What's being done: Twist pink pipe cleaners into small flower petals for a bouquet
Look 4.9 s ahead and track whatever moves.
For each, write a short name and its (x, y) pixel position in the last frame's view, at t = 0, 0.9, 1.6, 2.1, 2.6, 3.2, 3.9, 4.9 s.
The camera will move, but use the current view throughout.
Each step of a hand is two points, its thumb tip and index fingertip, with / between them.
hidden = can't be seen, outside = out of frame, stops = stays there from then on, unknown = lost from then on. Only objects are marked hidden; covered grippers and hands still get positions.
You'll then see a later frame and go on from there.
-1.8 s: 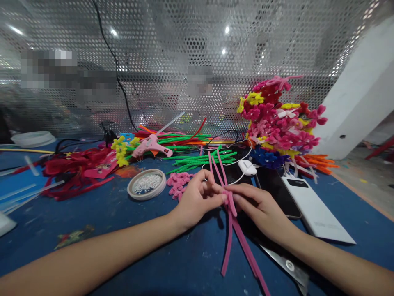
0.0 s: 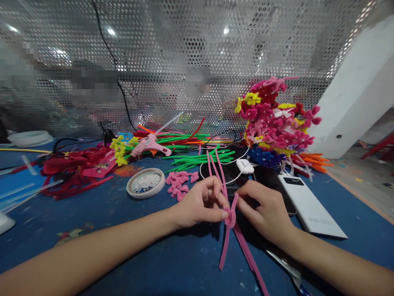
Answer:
short pink pipe cleaner petal: (232, 214) (229, 201) (228, 200) (228, 203) (228, 205) (228, 207) (228, 204) (226, 208)
left hand: (234, 218)/(217, 196) (227, 203)/(209, 198) (225, 201)/(215, 199) (231, 209)/(224, 198) (229, 207)/(222, 200) (234, 209)/(214, 193) (233, 205)/(216, 192) (230, 209)/(215, 191)
right hand: (238, 196)/(239, 202) (239, 188)/(244, 188) (225, 205)/(226, 210) (232, 206)/(232, 213) (232, 213)/(240, 222) (234, 215)/(236, 226) (231, 210)/(234, 219) (232, 205)/(229, 209)

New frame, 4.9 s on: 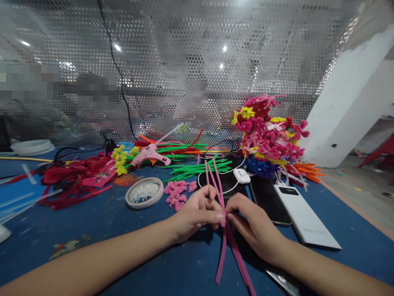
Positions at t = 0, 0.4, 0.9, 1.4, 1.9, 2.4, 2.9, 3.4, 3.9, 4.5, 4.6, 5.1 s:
short pink pipe cleaner petal: (223, 218) (224, 216) (225, 216) (225, 209) (226, 209) (234, 229) (228, 231) (231, 211) (227, 208) (230, 212) (230, 215) (223, 215)
blue-handled scissors: (283, 280) (283, 280) (283, 280) (283, 280) (283, 280) (283, 280) (283, 280) (283, 280) outside outside outside outside
left hand: (227, 219)/(213, 201) (227, 221)/(215, 202) (229, 222)/(224, 205) (226, 211)/(229, 208) (224, 206)/(227, 206) (224, 232)/(223, 235) (230, 231)/(221, 232) (227, 214)/(226, 218) (224, 216)/(224, 217) (226, 226)/(222, 221) (226, 225)/(222, 221) (224, 222)/(218, 222)
right hand: (229, 215)/(226, 219) (229, 212)/(224, 214) (230, 214)/(226, 217) (228, 208)/(228, 213) (226, 208)/(231, 219) (230, 224)/(238, 229) (236, 244)/(233, 249) outside outside (250, 267)/(265, 275) (244, 259)/(259, 271) (234, 244)/(270, 288)

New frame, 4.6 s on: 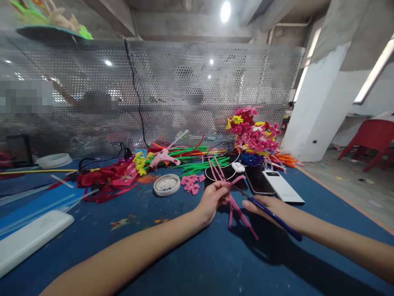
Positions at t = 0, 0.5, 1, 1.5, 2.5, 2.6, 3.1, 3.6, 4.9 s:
short pink pipe cleaner petal: (233, 183) (228, 184) (208, 167) hidden hidden hidden hidden hidden hidden
blue-handled scissors: (259, 205) (253, 198) (282, 215) (258, 213) stops
left hand: (231, 187)/(228, 188) (229, 186)/(226, 190) (212, 172)/(208, 174) (204, 177)/(204, 177) (197, 168)/(198, 175) (196, 168)/(198, 175) (204, 177)/(201, 179) (204, 179)/(202, 180) (198, 179)/(201, 179)
right hand: (243, 203)/(253, 214) (237, 195)/(258, 213) (265, 215)/(286, 226) (251, 194)/(253, 196) (212, 178)/(211, 174) (212, 178)/(211, 174) (214, 174)/(214, 169) (212, 179)/(211, 174) (320, 166)/(310, 161)

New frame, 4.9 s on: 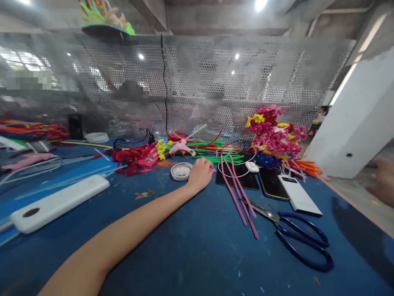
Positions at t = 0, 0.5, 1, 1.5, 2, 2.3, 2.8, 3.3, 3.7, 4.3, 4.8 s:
left hand: (210, 170)/(213, 170) (207, 172)/(213, 169) (209, 164)/(212, 167) (208, 158)/(213, 168) (204, 153)/(212, 165) (205, 154)/(212, 167) (214, 175)/(218, 172) stops
right hand: (347, 176)/(335, 170) (218, 177)/(215, 178) (213, 172)/(210, 172) (212, 174)/(210, 174) (214, 173)/(213, 173) (217, 172)/(214, 172) (243, 155)/(240, 152) (230, 166)/(229, 164) stops

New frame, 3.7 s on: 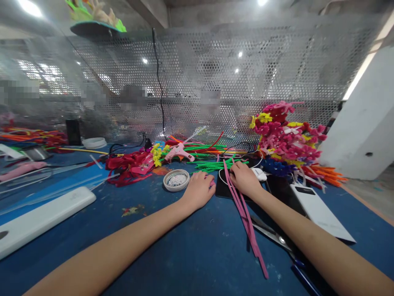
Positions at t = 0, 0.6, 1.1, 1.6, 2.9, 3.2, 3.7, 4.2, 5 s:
long pink pipe cleaner: (243, 201) (243, 201) (243, 201) (243, 201) (282, 178) (271, 187) (267, 186) stops
left hand: (214, 184)/(215, 182) (213, 185)/(214, 180) (213, 183)/(212, 176) (214, 186)/(216, 180) (224, 185)/(226, 187) (228, 185)/(231, 185) (230, 185)/(232, 189) (229, 196)/(236, 189) (225, 183)/(226, 183)
right hand: (232, 174)/(232, 173) (232, 174)/(233, 173) (231, 175)/(233, 173) (230, 176)/(232, 172) (271, 133)/(262, 119) (234, 189)/(232, 190) (232, 188)/(235, 194) (236, 186)/(239, 194) (236, 186)/(236, 187)

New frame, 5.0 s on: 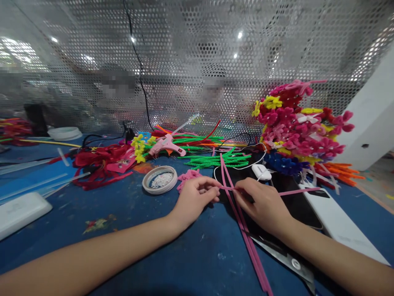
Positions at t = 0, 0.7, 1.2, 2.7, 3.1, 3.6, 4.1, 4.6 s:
long pink pipe cleaner: (280, 194) (281, 190) (276, 192) (272, 190) (273, 189) (273, 190) (279, 206) (279, 204)
left hand: (221, 190)/(222, 188) (230, 206)/(245, 196) (232, 217)/(234, 210) (228, 199)/(229, 200) (228, 194)/(228, 198) (228, 196)/(226, 203) (225, 200)/(228, 203) (226, 197)/(227, 202)
right hand: (235, 192)/(235, 193) (240, 193)/(241, 200) (232, 206)/(240, 212) (232, 202)/(230, 202) (234, 197)/(230, 200) (237, 205)/(229, 202) (227, 199)/(229, 209) (235, 203)/(229, 204)

